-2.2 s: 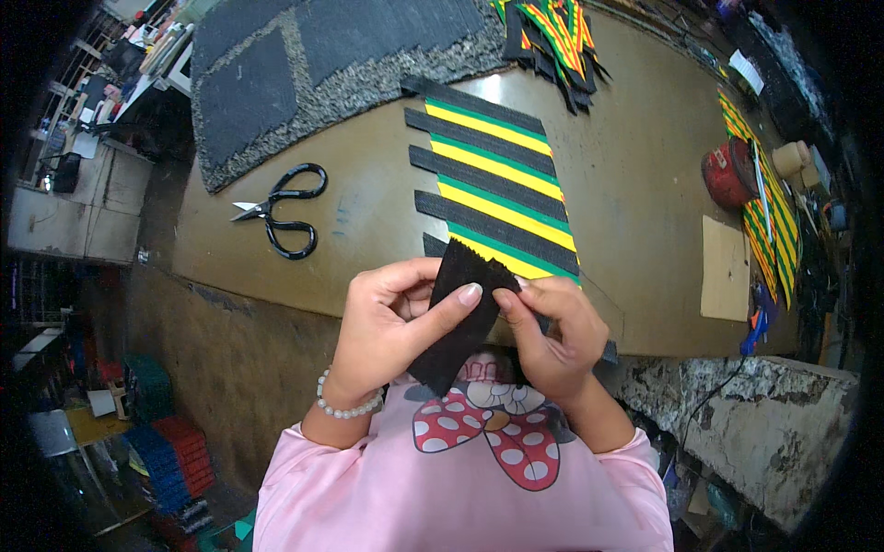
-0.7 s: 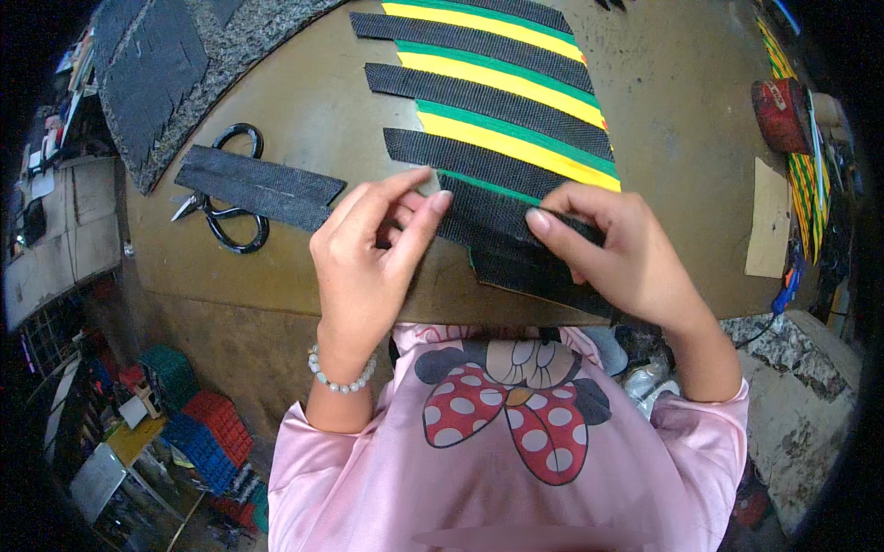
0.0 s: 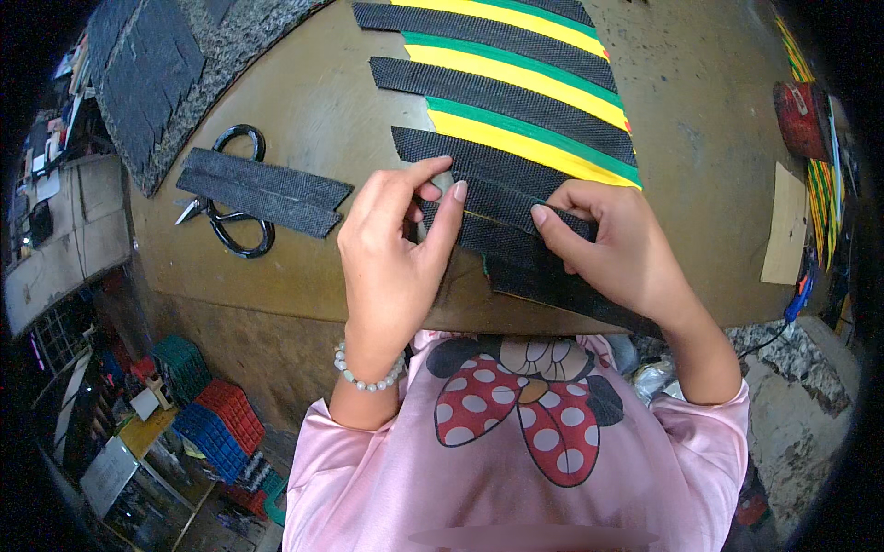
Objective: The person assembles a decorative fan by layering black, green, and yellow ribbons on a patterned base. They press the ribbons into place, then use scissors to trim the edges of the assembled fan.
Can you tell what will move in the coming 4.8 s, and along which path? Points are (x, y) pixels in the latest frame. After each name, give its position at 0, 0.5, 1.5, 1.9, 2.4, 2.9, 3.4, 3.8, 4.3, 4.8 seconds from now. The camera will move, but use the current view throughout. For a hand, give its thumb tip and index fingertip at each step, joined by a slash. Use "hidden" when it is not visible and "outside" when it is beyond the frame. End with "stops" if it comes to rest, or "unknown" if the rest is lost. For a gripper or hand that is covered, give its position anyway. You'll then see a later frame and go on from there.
black webbing strip: (532, 217) (531, 217) (558, 225) (555, 225) (556, 224) (562, 235) stops
left hand: (452, 193)/(442, 165) (454, 191)/(443, 163) (458, 215)/(480, 190) (450, 217)/(473, 195) (446, 217)/(472, 192) (536, 286)/(556, 219) (548, 313)/(565, 229) (477, 245)/(501, 177) (554, 291)/(589, 245) (551, 290)/(585, 246)
right hand: (536, 215)/(553, 232) (535, 215)/(558, 233) (588, 238)/(607, 246) (586, 240)/(605, 247) (579, 238)/(600, 245) (591, 254)/(614, 257) (612, 250)/(632, 258) (611, 246)/(631, 257) (616, 248)/(641, 262) (618, 251)/(641, 257)

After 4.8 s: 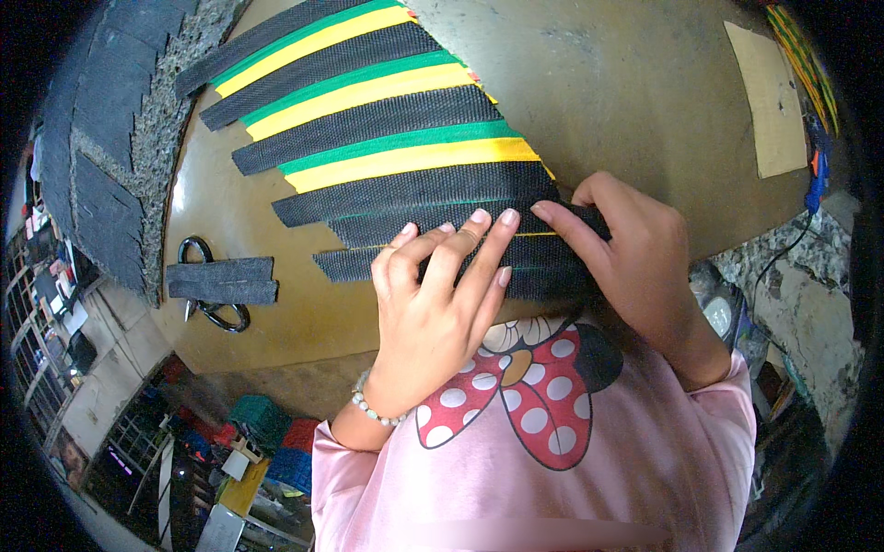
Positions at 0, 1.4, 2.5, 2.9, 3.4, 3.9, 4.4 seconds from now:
black webbing strip: (463, 221) (483, 251) stops
black webbing strip: hidden hidden (454, 249) (444, 191) (432, 180) (442, 183) (433, 197)
bunch of black webbing strips: (221, 280) (236, 282) (196, 272) stops
left hand: (492, 275)/(506, 221) (250, 323)/(236, 303) (401, 265)/(391, 232) (344, 210)/(327, 183) (346, 223)/(323, 190) (359, 205)/(338, 179) (356, 212)/(344, 179)
right hand: (549, 212)/(582, 207) (495, 305)/(456, 239) (445, 255)/(461, 242) (388, 198)/(429, 194) (393, 188)/(434, 188) (384, 193)/(425, 187) (448, 202)/(473, 181)

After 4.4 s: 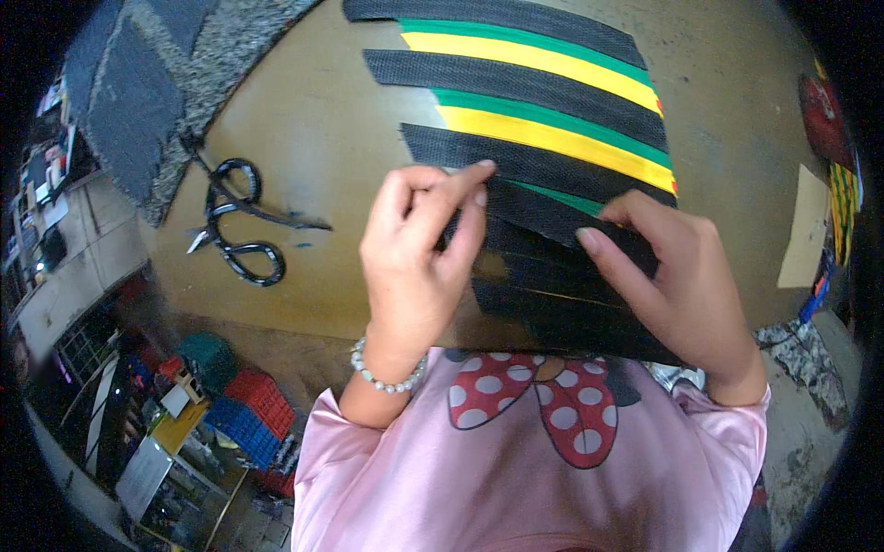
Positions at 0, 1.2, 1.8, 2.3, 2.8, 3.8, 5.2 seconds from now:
black webbing strip: (569, 224) (566, 214) (561, 215) (560, 215) (584, 220) (605, 222) (605, 210)
left hand: (469, 203)/(479, 166) (472, 205)/(463, 174) (463, 202)/(455, 175) (462, 202)/(459, 168) (515, 252)/(548, 193) (563, 261)/(585, 195) (579, 260)/(604, 201)
right hand: (589, 236)/(605, 223) (582, 216)/(598, 222) (574, 216)/(593, 223) (569, 215)/(591, 221) (609, 230)/(633, 233) (620, 218)/(639, 224) (593, 264)/(638, 199)

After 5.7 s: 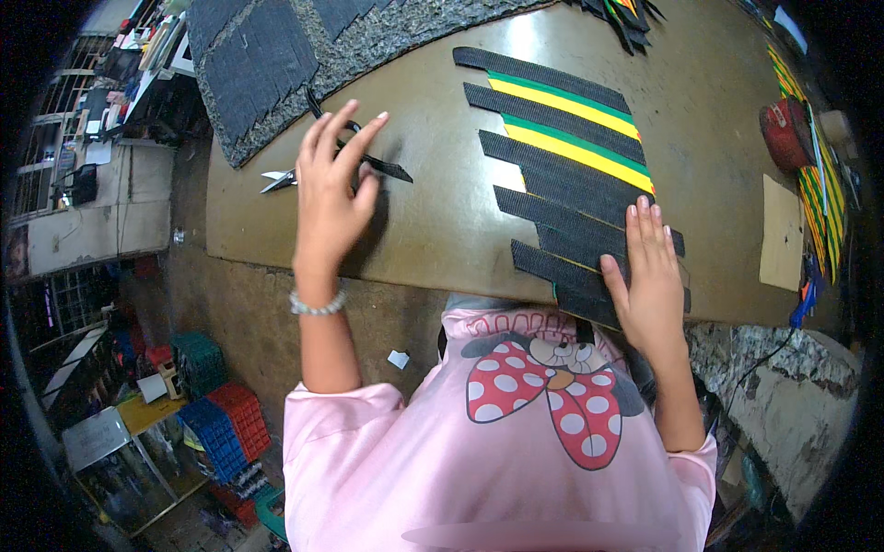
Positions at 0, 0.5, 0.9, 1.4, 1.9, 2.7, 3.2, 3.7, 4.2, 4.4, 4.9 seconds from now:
black, green and yellow striped panel: (577, 182) (577, 182) (577, 182) (577, 182) (577, 182) (577, 182) (578, 240) (558, 241) stops
black webbing strip: hidden hidden hidden hidden hidden (754, 281) (733, 357) (574, 256) (572, 248) stops
bunch of black webbing strips: (362, 155) (555, 289) (557, 306) (594, 274) (588, 269) (373, 136) (387, 155) stops
left hand: (371, 165)/(383, 125) (524, 297)/(539, 275) (553, 298)/(545, 291) (580, 261)/(578, 255) (576, 248)/(570, 245) (307, 82)/(294, 82) (588, 319)/(601, 259) (521, 258)/(513, 206) (513, 265)/(510, 207) (511, 265)/(510, 207) (508, 239)/(506, 205)
right hand: (598, 260)/(631, 207) (549, 316)/(554, 263) (573, 304)/(577, 291) (606, 276)/(613, 270) (603, 281)/(618, 274) (823, 296)/(816, 269) (748, 339)/(744, 327) (546, 246)/(558, 244) (539, 233)/(555, 242) stops

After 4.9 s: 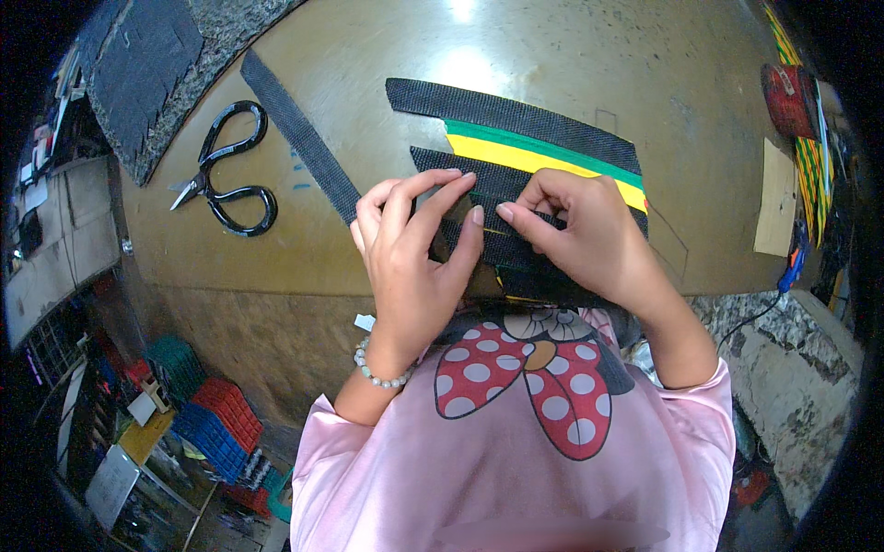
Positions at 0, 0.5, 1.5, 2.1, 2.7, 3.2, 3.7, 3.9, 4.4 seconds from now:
black webbing strip: (550, 228) (547, 228) (562, 231) (558, 236) (551, 235) (554, 235) (569, 238) stops
left hand: (473, 220)/(466, 180) (470, 218)/(473, 188) (456, 230)/(482, 206) (490, 259)/(526, 215) (485, 261)/(521, 212) (520, 269)/(544, 211) (522, 271)/(552, 216) (519, 272)/(556, 223) (545, 272)/(560, 217)
right hand: (506, 214)/(528, 215) (515, 223)/(543, 220) (556, 228)/(580, 230) (549, 227)/(575, 227) (569, 226)/(585, 234) (561, 227)/(582, 229) (605, 239)/(618, 246) stops

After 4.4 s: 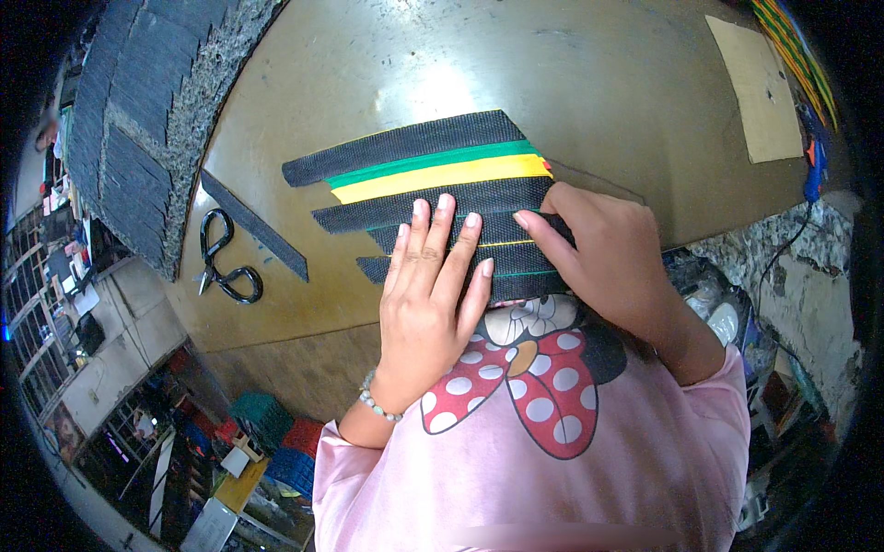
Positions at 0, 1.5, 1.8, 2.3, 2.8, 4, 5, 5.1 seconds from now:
black webbing strip: (492, 229) (500, 226) (500, 225) (495, 290) stops
bunch of black webbing strips: (253, 226) (253, 226) (253, 226) (253, 226) (253, 226) (487, 304) (462, 252) (459, 251)
left hand: (484, 271)/(476, 214) (522, 280)/(529, 218) unknown
right hand: (525, 219)/(554, 217) (579, 216)/(609, 214) (581, 215)/(610, 212) (571, 237)/(595, 193) (535, 273)/(561, 202) (513, 317)/(489, 292) (421, 264)/(441, 251) (421, 254)/(445, 243)

